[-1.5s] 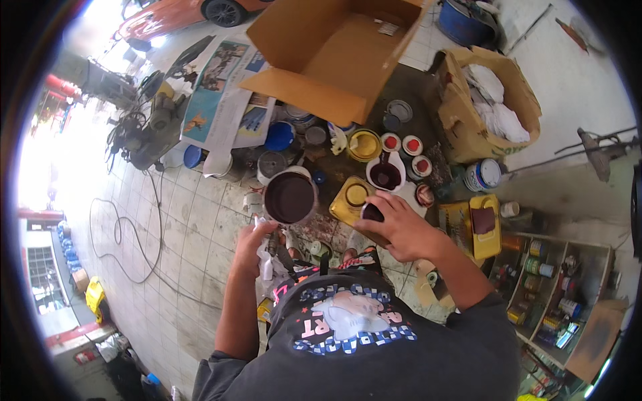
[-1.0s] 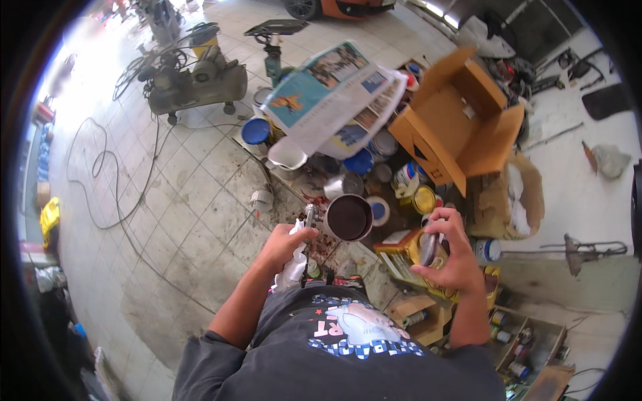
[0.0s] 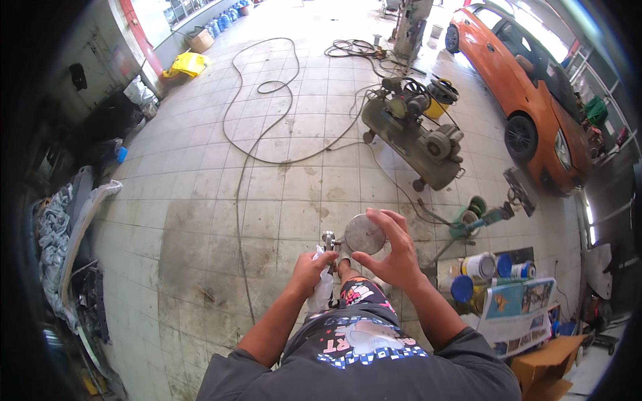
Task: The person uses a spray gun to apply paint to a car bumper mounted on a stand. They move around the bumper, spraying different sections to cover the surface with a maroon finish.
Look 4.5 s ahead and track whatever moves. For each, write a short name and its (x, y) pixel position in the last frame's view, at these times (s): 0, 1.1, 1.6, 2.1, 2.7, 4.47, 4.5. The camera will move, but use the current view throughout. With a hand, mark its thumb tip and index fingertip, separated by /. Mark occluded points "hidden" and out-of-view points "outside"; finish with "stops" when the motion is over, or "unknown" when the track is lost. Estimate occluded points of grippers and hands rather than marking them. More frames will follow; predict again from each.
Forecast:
metal spray gun with paint cup: (337, 242) (284, 89) (289, 58) (275, 40) (261, 33) (290, 7) (290, 7)
round metal cup lid: (364, 235) (291, 78) (296, 48) (273, 34) hidden hidden hidden
white paint-stained rag: (322, 286) (290, 106) (282, 69) (257, 55) (258, 11) outside outside
left hand: (333, 256)/(334, 265) (284, 90)/(289, 95) (282, 58)/(287, 63) (241, 51)/(252, 51) (260, 12)/(260, 11) outside outside
right hand: (357, 259)/(371, 215) (289, 111)/(288, 98) (288, 68)/(289, 56) (280, 46)/(275, 39) (266, 36)/(259, 31) (289, 8)/(288, 6) (289, 8)/(288, 6)

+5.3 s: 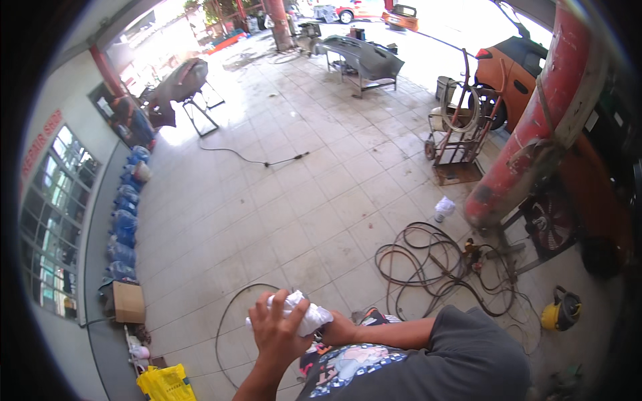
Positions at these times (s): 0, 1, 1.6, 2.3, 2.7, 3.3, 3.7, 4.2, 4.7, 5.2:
metal spray gun with paint cup: (319, 332) (266, 161) (280, 108) (298, 105) (316, 117) (328, 107) (300, 67) (269, 52) (260, 59) (258, 52)
round metal cup lid: hidden hidden (276, 96) (308, 107) (322, 112) (335, 93) (307, 56) (278, 38) (270, 46) (262, 39)
white paint-stained rag: (304, 314) (264, 129) (268, 88) (293, 78) (292, 142) (299, 141) (293, 84) (270, 71) (260, 76) (246, 104)
blue air hose with ball filter: (265, 163) (265, 163) (265, 163) (265, 163) (265, 163) (281, 152) (276, 101) (260, 88) (250, 98) (253, 81)
left hand: (308, 324)/(307, 301) (264, 138)/(267, 122) (276, 88)/(267, 85) (293, 77)/(292, 80) (293, 137)/(294, 141) (313, 136)/(312, 137) (297, 82)/(298, 83) (268, 69)/(271, 69) (257, 70)/(260, 72) (237, 104)/(243, 99)
right hand: (317, 333)/(303, 316) (270, 167)/(265, 156) (284, 113)/(279, 106) (298, 107)/(297, 104) (315, 116)/(316, 118) (324, 109)/(329, 108) (298, 70)/(297, 71) (266, 56)/(270, 51) (256, 62)/(261, 58) (258, 53)/(259, 54)

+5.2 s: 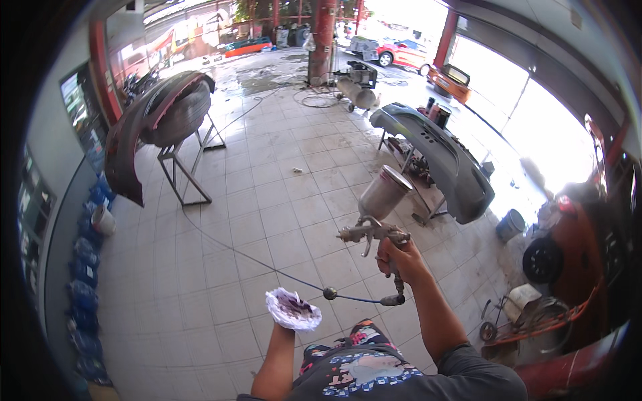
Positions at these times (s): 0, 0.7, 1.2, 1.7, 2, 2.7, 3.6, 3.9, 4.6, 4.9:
metal spray gun with paint cup: (373, 228) (298, 225) (244, 181) (225, 156) (212, 148) (212, 120) (207, 102) (211, 99) (197, 110) (182, 121)
round metal cup lid: (397, 177) (289, 172) (240, 143) (231, 128) (221, 120) (223, 101) (217, 86) (221, 83) (203, 94) (189, 103)
white paint-stained rag: (293, 309) (270, 181) (236, 193) (222, 220) (207, 205) (207, 160) (203, 133) (206, 130) (199, 156) (188, 167)
blue air hose with ball filter: (329, 293) (309, 259) (211, 198) (196, 206) (190, 200) (184, 174) (215, 133) (219, 130) (179, 155) (168, 161)
left hand: (268, 293)/(287, 293) (281, 196)/(258, 161) (225, 182)/(237, 177) (220, 205)/(225, 204) (217, 180)/(223, 181) (215, 144)/(219, 144) (210, 123)/(213, 122) (213, 119)/(217, 119) (198, 149)/(201, 150) (185, 159)/(188, 162)
right hand: (380, 241)/(373, 229) (305, 234)/(296, 224) (251, 189)/(243, 181) (222, 164)/(225, 159) (208, 154)/(211, 159) (207, 123)/(210, 124) (203, 106)/(207, 102) (207, 103)/(210, 99) (195, 113)/(197, 112) (179, 124)/(183, 123)

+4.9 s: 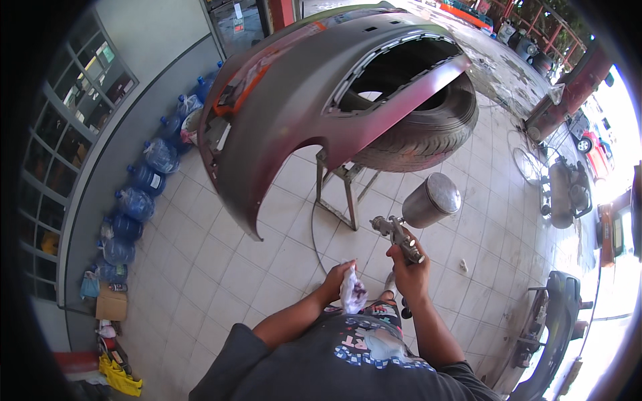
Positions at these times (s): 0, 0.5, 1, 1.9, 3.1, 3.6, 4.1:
metal spray gun with paint cup: (401, 234) (345, 220) (407, 127) (443, 65) (493, 52) (475, 32) (446, 28)
round metal cup lid: (443, 192) (397, 149) (455, 63) (456, 28) (506, 39) (484, 12) outside
white paint-stained rag: (352, 290) (356, 298) (345, 286) (361, 235) (337, 288) (331, 282) (301, 297)
blue air hose with ball filter: (321, 266) (338, 316) (369, 287) (472, 165) (470, 149) (487, 120) (457, 156)
left hand: (355, 263)/(357, 272) (369, 286)/(370, 283) (360, 264)/(364, 268) (369, 216)/(364, 221) (339, 271)/(333, 278) (331, 261)/(327, 267) (304, 280)/(300, 285)
right hand: (392, 248)/(400, 232) (333, 243)/(344, 214) (392, 149)/(399, 136) (433, 71)/(431, 64) (485, 50)/(488, 53) (469, 31)/(469, 36) (438, 31)/(442, 39)

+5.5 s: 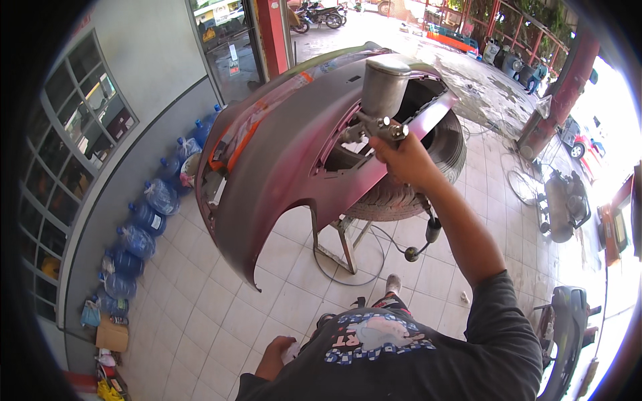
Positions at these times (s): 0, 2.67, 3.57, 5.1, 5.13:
metal spray gun with paint cup: (376, 122) (437, 53) (321, 116) (416, 146) (421, 138)
round metal cup lid: (388, 65) (444, 30) (325, 62) (423, 87) (428, 80)
white paint-stained rag: (291, 352) (344, 319) (321, 365) (323, 340) (324, 338)
blue air hose with ball filter: (411, 254) (472, 152) (404, 246) (459, 248) (464, 241)
left hand: (297, 339)/(294, 343) (347, 301)/(345, 307) (320, 347)/(316, 351) (328, 327)/(327, 330) (330, 325)/(328, 329)
right hand: (371, 143)/(371, 132) (432, 56)/(433, 61) (312, 139)/(315, 128) (409, 167)/(409, 150) (415, 159)/(415, 142)

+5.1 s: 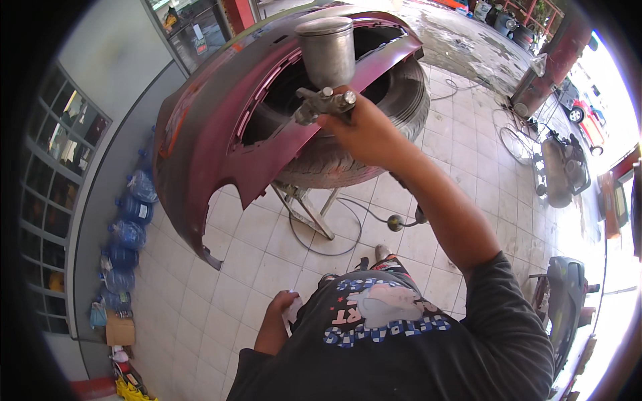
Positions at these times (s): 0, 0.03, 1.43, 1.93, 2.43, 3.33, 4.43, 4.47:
metal spray gun with paint cup: (326, 98) (334, 88) (455, 25) (448, 29) (426, 42) (266, 208) (453, 68) (456, 67)
round metal cup lid: (324, 26) (333, 17) (465, 5) (458, 4) (435, 1) (256, 125) (474, 38) (476, 37)
white paint-stained rag: (293, 309) (294, 307) (325, 313) (318, 313) (300, 327) (298, 341) (313, 312) (314, 310)
blue air hose with ball filter: (395, 223) (403, 213) (459, 131) (466, 137) (447, 192) (347, 303) (459, 179) (462, 174)
left hand: (297, 295)/(297, 298) (299, 294)/(299, 297) (328, 297)/(324, 299) (323, 295)/(318, 298) (304, 311)/(301, 314) (301, 325)/(299, 325) (318, 292)/(315, 297) (320, 291)/(317, 295)
right hand: (316, 125)/(321, 105) (325, 114)/(330, 94) (448, 28)/(450, 32) (443, 32)/(444, 39) (414, 49)/(420, 60) (272, 228)/(274, 199) (447, 76)/(450, 83) (449, 74)/(452, 83)

